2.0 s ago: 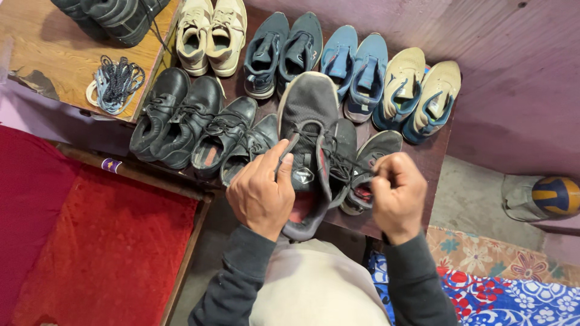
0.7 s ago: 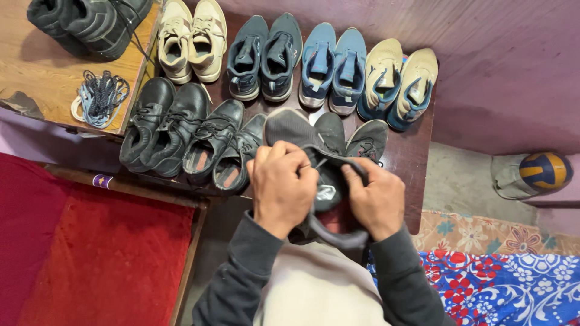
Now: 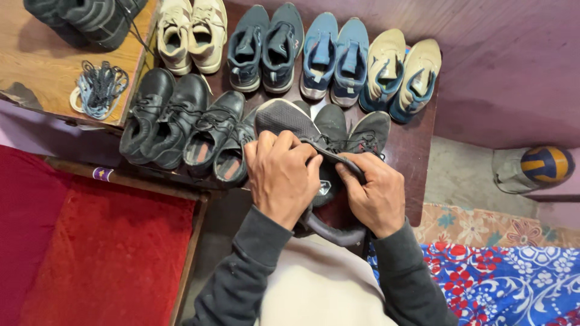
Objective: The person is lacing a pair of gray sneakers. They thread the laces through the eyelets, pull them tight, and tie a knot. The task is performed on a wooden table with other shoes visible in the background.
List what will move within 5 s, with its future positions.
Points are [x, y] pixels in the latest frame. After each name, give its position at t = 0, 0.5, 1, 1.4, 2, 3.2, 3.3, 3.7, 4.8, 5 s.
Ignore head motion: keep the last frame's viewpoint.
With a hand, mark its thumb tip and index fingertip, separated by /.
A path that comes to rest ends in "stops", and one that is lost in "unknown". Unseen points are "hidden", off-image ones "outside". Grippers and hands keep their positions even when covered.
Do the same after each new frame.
gray sneaker with red accents: [317, 170] [341, 156] [315, 162] [322, 150] [325, 147] [337, 143] [333, 143] [315, 146] [320, 162] [319, 158]
black shoelace: [317, 147] [289, 140] [319, 140] [295, 137] [297, 132] [310, 128] [310, 126] [314, 120] [324, 151] [322, 147]
left hand: [322, 159]/[314, 157] [246, 130]/[238, 141] [320, 156]/[309, 153] [272, 132]/[267, 144] [254, 139]/[227, 127] [311, 140]/[274, 115] [326, 152]/[291, 126] [294, 143]/[291, 130] [305, 152]/[304, 146] [306, 152]/[305, 143]
right hand: [341, 165]/[341, 155] [374, 153]/[377, 147] [340, 162]/[342, 153] [359, 148]/[362, 140] [358, 150]/[361, 141] [371, 150]/[375, 142] [363, 153]/[368, 143] [344, 158]/[347, 146] [331, 184]/[337, 180] [319, 169]/[334, 173]

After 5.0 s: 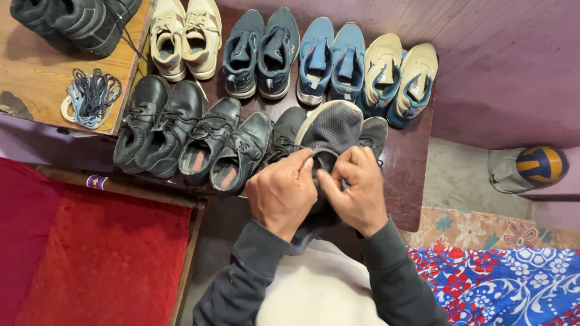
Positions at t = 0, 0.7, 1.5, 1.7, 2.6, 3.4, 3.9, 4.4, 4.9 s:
gray sneaker with red accents: [322, 166] [279, 153] [261, 140] [258, 138] [237, 134] [245, 133] [229, 134] [228, 132] [235, 125]
black shoelace: [324, 154] [282, 162] [265, 131] [263, 131] [258, 132] [254, 127] [254, 133] [364, 154] [254, 112]
left hand: [308, 159]/[307, 150] [263, 141]/[265, 130] [250, 134]/[250, 124] [247, 133]/[248, 127] [222, 123]/[222, 113] [232, 132]/[232, 119] [206, 121]/[207, 110] [203, 121]/[204, 106] [217, 125]/[216, 108]
right hand: [321, 177]/[337, 180] [304, 184]/[307, 194] [264, 140]/[265, 130] [262, 137]/[266, 130] [283, 154]/[290, 151] [251, 137]/[258, 124] [274, 155]/[281, 152] [449, 138]/[433, 139] [314, 140]/[319, 142]

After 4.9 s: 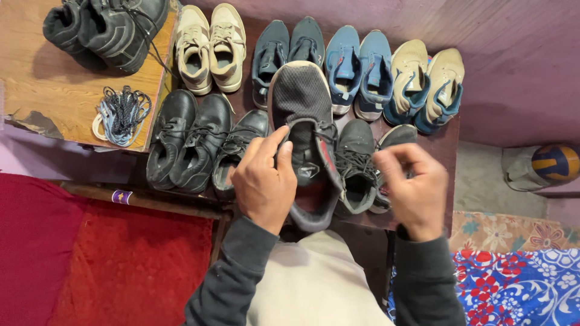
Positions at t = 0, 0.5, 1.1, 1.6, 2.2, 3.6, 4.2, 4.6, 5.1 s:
gray sneaker with red accents: [304, 145] [316, 151] [333, 142] [375, 145] [404, 159] [367, 135] [403, 137] [398, 139] [364, 138]
black shoelace: [324, 131] [337, 136] [353, 140] [481, 159] [516, 89] [443, 133] [409, 128] [416, 139] [407, 141]
left hand: [287, 145]/[285, 129] [324, 154]/[313, 161] [347, 155]/[338, 152] [381, 163]/[370, 160] [405, 177]/[395, 174] [377, 142]/[361, 149] [416, 148]/[395, 154] [407, 145]/[388, 152] [374, 141]/[358, 151]
right hand: [378, 156]/[379, 157] [330, 169]/[339, 158] [365, 162]/[367, 147] [532, 197]/[491, 138] [541, 76]/[578, 33] [526, 124]/[528, 129] [442, 142]/[448, 134] [426, 157]/[430, 154] [459, 141]/[467, 141]

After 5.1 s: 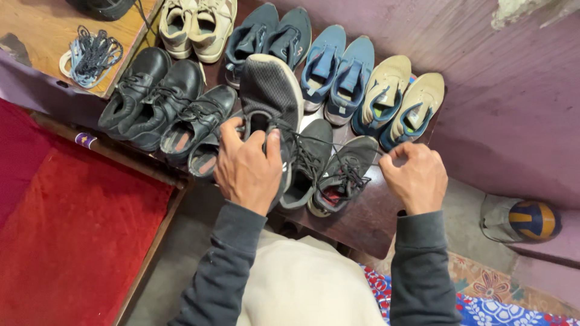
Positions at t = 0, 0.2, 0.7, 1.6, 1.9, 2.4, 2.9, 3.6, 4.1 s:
gray sneaker with red accents: [270, 127] [278, 127] [302, 137] [282, 133] [281, 134] [311, 135] [316, 157] [319, 146] [387, 136]
black shoelace: [335, 145] [300, 132] [316, 139] [348, 146] [332, 156] [320, 143] [355, 153] hidden hidden
left hand: [278, 132]/[264, 139] [288, 136]/[273, 143] [312, 148]/[296, 151] [288, 137]/[275, 143] [290, 138]/[277, 145] [316, 150]/[300, 152] [319, 146]/[310, 157] [324, 151]/[319, 145] [347, 191]/[353, 175]
right hand: [384, 156]/[394, 158] [366, 145]/[374, 145] [319, 149]/[324, 141] [423, 166]/[414, 170] [423, 157]/[414, 169] [323, 147]/[328, 158] [376, 155]/[371, 176] [336, 193]/[347, 156] [393, 171]/[389, 160]

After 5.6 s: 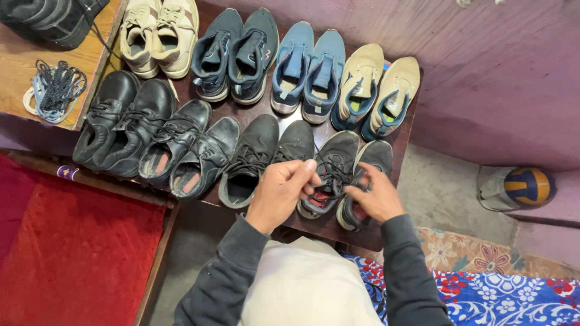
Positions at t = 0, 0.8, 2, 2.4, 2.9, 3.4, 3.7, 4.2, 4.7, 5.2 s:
gray sneaker with red accents: [367, 181] [349, 180] stops
black shoelace: [317, 177] [216, 137] [174, 161] [165, 150] [160, 146] [177, 159] [189, 161] [184, 167] [187, 163] [173, 170]
left hand: [312, 164]/[317, 184] [51, 86]/[71, 112] [156, 154]/[173, 168] [100, 116]/[93, 142] [95, 109]/[94, 101] [167, 155]/[181, 167] [158, 151]/[170, 166] [159, 168]/[167, 173] [159, 159]/[171, 164] [162, 173]/[179, 175]
right hand: [347, 190]/[360, 161] [343, 152]/[343, 159] [179, 165]/[175, 150] [229, 172]/[233, 171] [228, 170]/[233, 163] [178, 167]/[183, 156] [215, 172]/[221, 166] [208, 167]/[212, 163] [205, 175]/[208, 165] [178, 175]/[175, 166]

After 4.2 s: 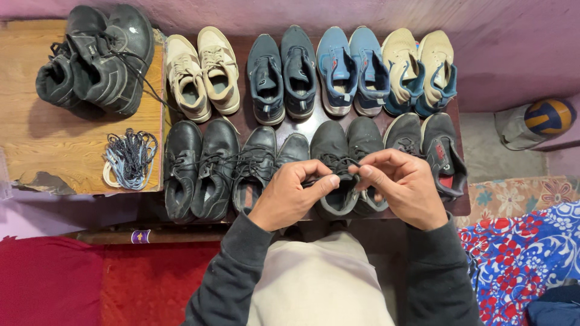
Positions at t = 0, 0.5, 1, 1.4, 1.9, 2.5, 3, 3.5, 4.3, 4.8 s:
black shoelace: [346, 176] [345, 172] [349, 179] [353, 152] [298, 173] [334, 170] [327, 168] [347, 174] [408, 159] [430, 127]
left hand: [336, 181]/[331, 186] [328, 174]/[332, 177] [347, 184]/[347, 184] [346, 158]/[355, 170] [169, 113]/[197, 122] [323, 144]/[324, 162] [252, 136]/[263, 152] [293, 156]/[299, 168] [402, 159]/[400, 171] [398, 147]/[399, 167]
right hand: [367, 169]/[363, 166] [362, 178]/[356, 169] [356, 183]/[354, 174] [355, 169]/[334, 135] [370, 176]/[365, 178] [348, 174]/[346, 171] [405, 173]/[402, 171] [397, 172]/[391, 164] [406, 171]/[397, 144] [462, 107]/[466, 97]

